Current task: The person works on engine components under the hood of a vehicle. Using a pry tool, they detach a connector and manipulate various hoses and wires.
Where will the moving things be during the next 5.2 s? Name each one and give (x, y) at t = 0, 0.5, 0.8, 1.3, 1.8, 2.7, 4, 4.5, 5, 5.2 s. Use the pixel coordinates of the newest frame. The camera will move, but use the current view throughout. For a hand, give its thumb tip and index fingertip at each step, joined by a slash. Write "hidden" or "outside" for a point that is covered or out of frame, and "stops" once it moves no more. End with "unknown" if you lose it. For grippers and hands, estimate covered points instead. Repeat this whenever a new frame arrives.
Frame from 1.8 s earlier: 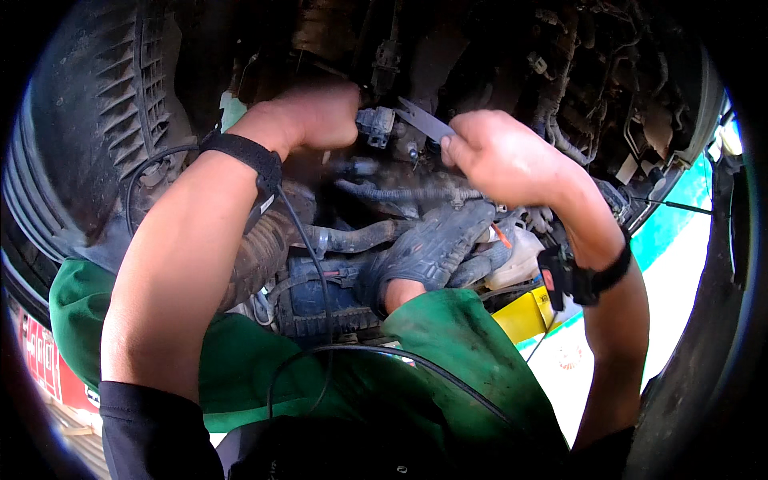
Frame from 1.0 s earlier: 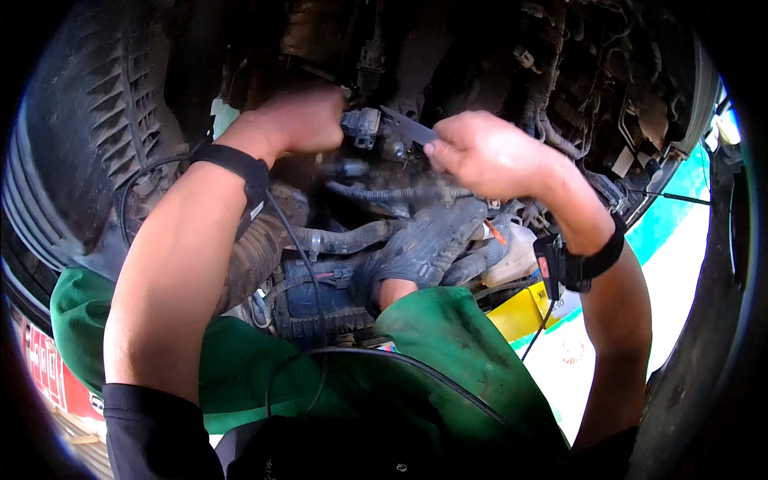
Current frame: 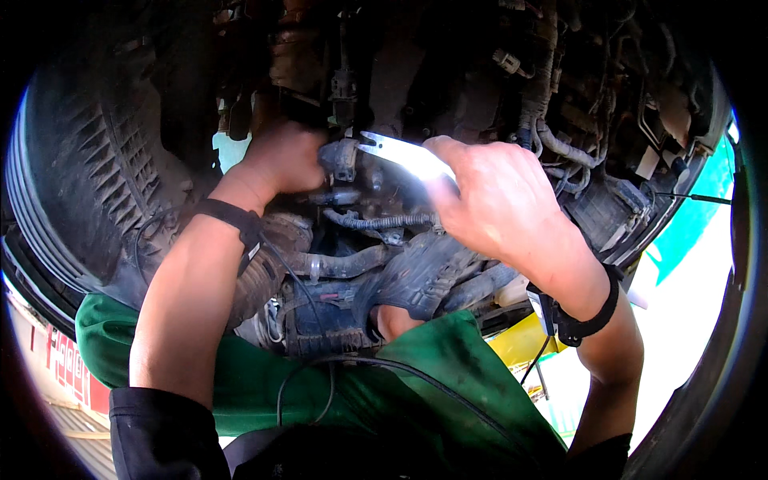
flat metal forked pry tool: (432, 168) (394, 137) (417, 156) (435, 187) (434, 205) (418, 192) (424, 211) (415, 200) (526, 169) (517, 155)
black hose with gray connector: (340, 157) (342, 159) (341, 159) (332, 170) (315, 181) (327, 187) (336, 187) (332, 186) (333, 178) (337, 177)
left hand: (316, 164)/(317, 151) (316, 167)/(314, 160) (319, 168)/(315, 159) (315, 174)/(316, 156) (303, 188)/(301, 170) (312, 192)/(309, 171) (319, 189)/(324, 168) (317, 186)/(321, 166) (316, 182)/(316, 163) (316, 178)/(317, 161)
right hand: (437, 175)/(451, 173) (427, 147)/(439, 145) (431, 168)/(434, 170) (447, 209)/(445, 187) (453, 250)/(456, 198) (441, 220)/(437, 183) (438, 229)/(440, 206) (425, 211)/(425, 195) (505, 186)/(508, 177) (481, 176)/(497, 158)

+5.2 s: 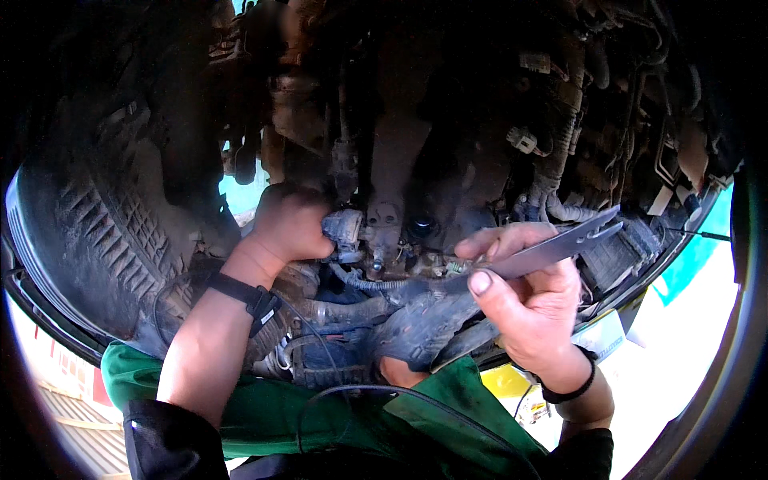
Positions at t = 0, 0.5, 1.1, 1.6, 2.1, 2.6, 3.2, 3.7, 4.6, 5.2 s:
flat metal forked pry tool: (516, 264) (448, 264) (425, 258) (412, 255) (403, 243) (427, 253) (422, 245) stops
black hose with gray connector: (343, 228) (348, 230) (352, 227) (354, 222) stops
left hand: (322, 230)/(324, 211) (326, 229)/(326, 214) (328, 228)/(327, 211) (332, 226)/(333, 206) (333, 225)/(335, 202) (332, 228)/(334, 205) (332, 225)/(333, 206) (333, 223)/(336, 200) stops
right hand: (476, 282)/(494, 267) (460, 274)/(470, 250) (475, 292)/(454, 245) (457, 287)/(454, 250) (455, 274)/(456, 256) (428, 262)/(454, 263) (431, 255)/(454, 254) (429, 256)/(449, 259) (430, 253)/(451, 254) (425, 257)/(447, 252)

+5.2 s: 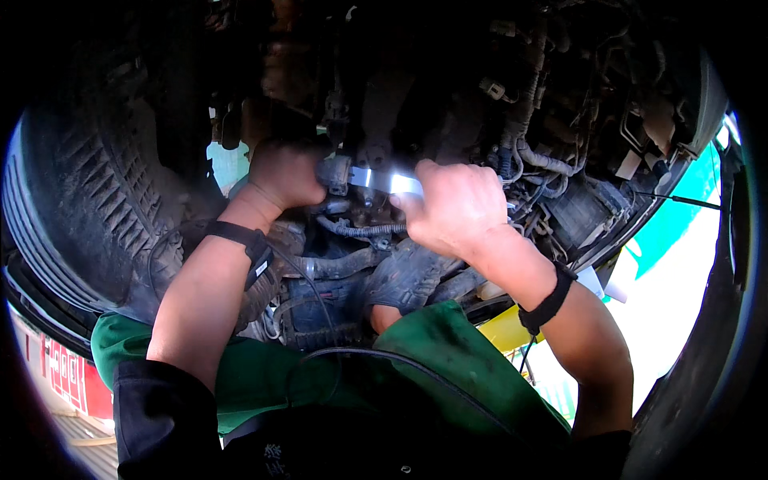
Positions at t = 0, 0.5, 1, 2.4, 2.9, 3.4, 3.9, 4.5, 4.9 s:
flat metal forked pry tool: (408, 186) (404, 183) (404, 182) (461, 130) (456, 229) (410, 265) (372, 267) (364, 254) (395, 237)
right hand: (410, 198)/(430, 194) (405, 194)/(424, 192) (400, 195)/(424, 191) (439, 150)/(433, 127) (461, 292)/(446, 254) (435, 287)/(429, 278) (372, 293)/(369, 301) (360, 268)/(354, 285) (400, 241)/(406, 274)

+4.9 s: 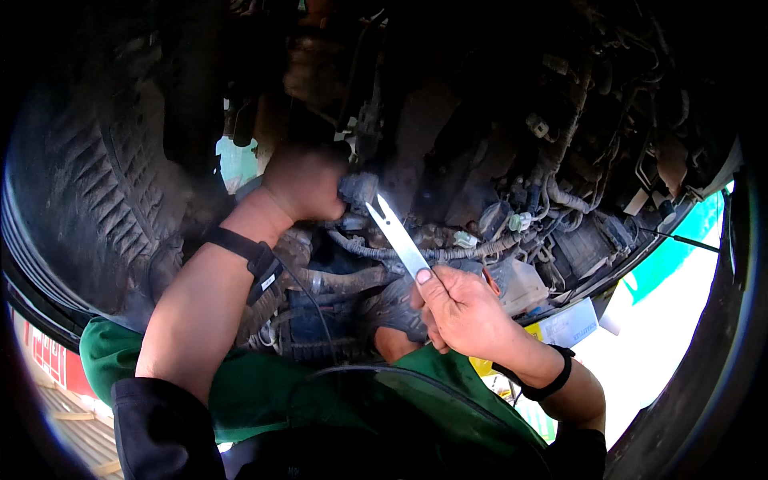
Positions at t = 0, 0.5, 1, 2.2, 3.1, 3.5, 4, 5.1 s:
flat metal forked pry tool: (415, 264) (426, 252) (417, 220) (411, 213) (378, 271) (357, 260) (354, 245) (357, 231)
left hand: (334, 192)/(335, 173) (337, 191)/(340, 175) (339, 195)/(339, 179) (339, 184)/(338, 173) (319, 187)/(310, 158) (341, 281)/(349, 265) (320, 274)/(347, 274) (329, 259)/(362, 270)
right hand: (421, 270)/(421, 302) (430, 265)/(440, 292) (418, 261)/(434, 279) (428, 254)/(437, 255) (369, 262)/(358, 276) (353, 259)/(334, 270) (344, 246)/(332, 271) (349, 234)/(333, 265)

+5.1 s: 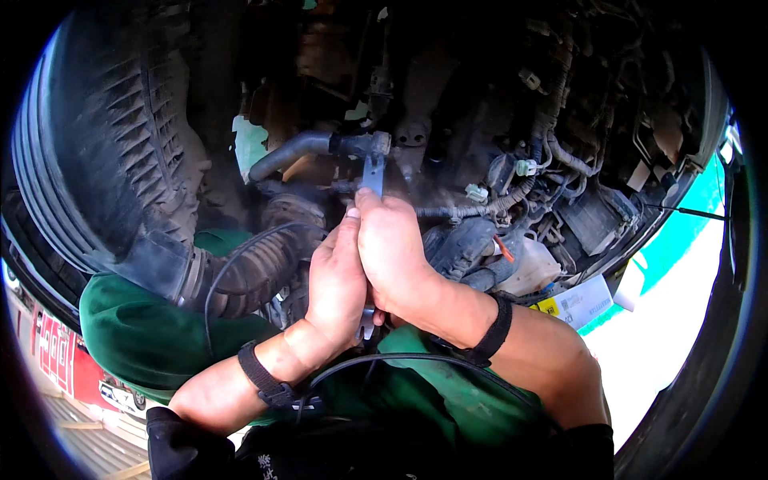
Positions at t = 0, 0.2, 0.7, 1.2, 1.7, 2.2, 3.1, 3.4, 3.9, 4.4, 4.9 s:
flat metal forked pry tool: (372, 186) (372, 182) (407, 220) (407, 222) (424, 211) (431, 204) (448, 201) (430, 192) (431, 178) (428, 176) (427, 164)
black hose with gray connector: (367, 144) (367, 144) (369, 153) (369, 151) (369, 153) (367, 154) (362, 150) (354, 150) (352, 146) (355, 140) (343, 134)
left hand: (345, 213)/(377, 228) (345, 212)/(378, 227) (328, 155)/(325, 129) (320, 154)/(317, 129) (312, 153)/(306, 133) (335, 162)/(336, 126) (333, 154)/(330, 149) (330, 159)/(325, 151) (327, 155)/(321, 146) (331, 149)/(326, 141) (331, 145)/(325, 136)
right hand: (365, 189)/(349, 220) (363, 185)/(344, 215) (395, 205)/(392, 232) (391, 221)/(392, 246) (411, 214)/(412, 233) (422, 207)/(416, 209) (462, 220)/(474, 225) (447, 224)/(454, 219) (454, 206)/(460, 205) (430, 192)/(444, 221) (393, 152)/(401, 154)

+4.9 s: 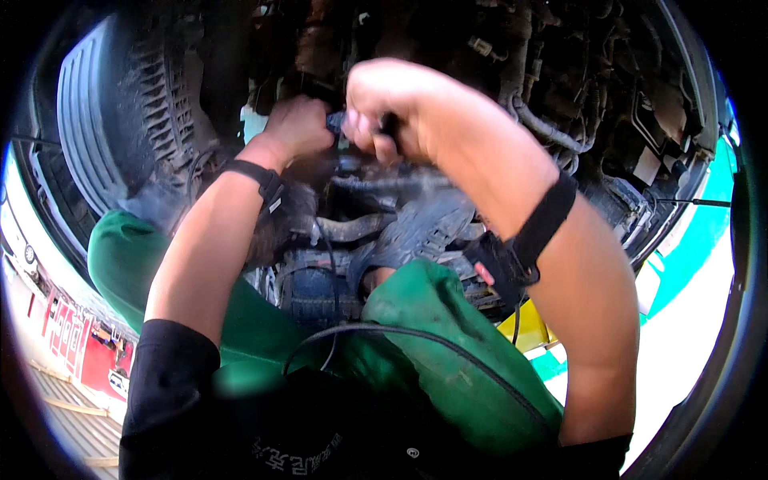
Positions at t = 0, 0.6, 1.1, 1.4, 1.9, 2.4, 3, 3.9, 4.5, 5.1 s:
flat metal forked pry tool: (387, 130) (383, 115) (377, 145) (379, 120) (377, 122) (380, 124) (378, 126) (379, 129) (453, 91) (470, 206)
black hose with gray connector: (336, 122) (349, 125) (349, 122) (357, 123) (356, 125) (355, 125) (353, 128) (351, 130) (351, 123) (355, 126)
right hand: (348, 115)/(350, 113) (390, 130)/(385, 146) (350, 131)/(348, 144) (381, 135)/(382, 153) (383, 145)/(390, 159) (383, 146)/(397, 159) (383, 156)/(414, 166) (403, 175)/(411, 178) (472, 145)/(486, 153) (465, 227)/(466, 237)

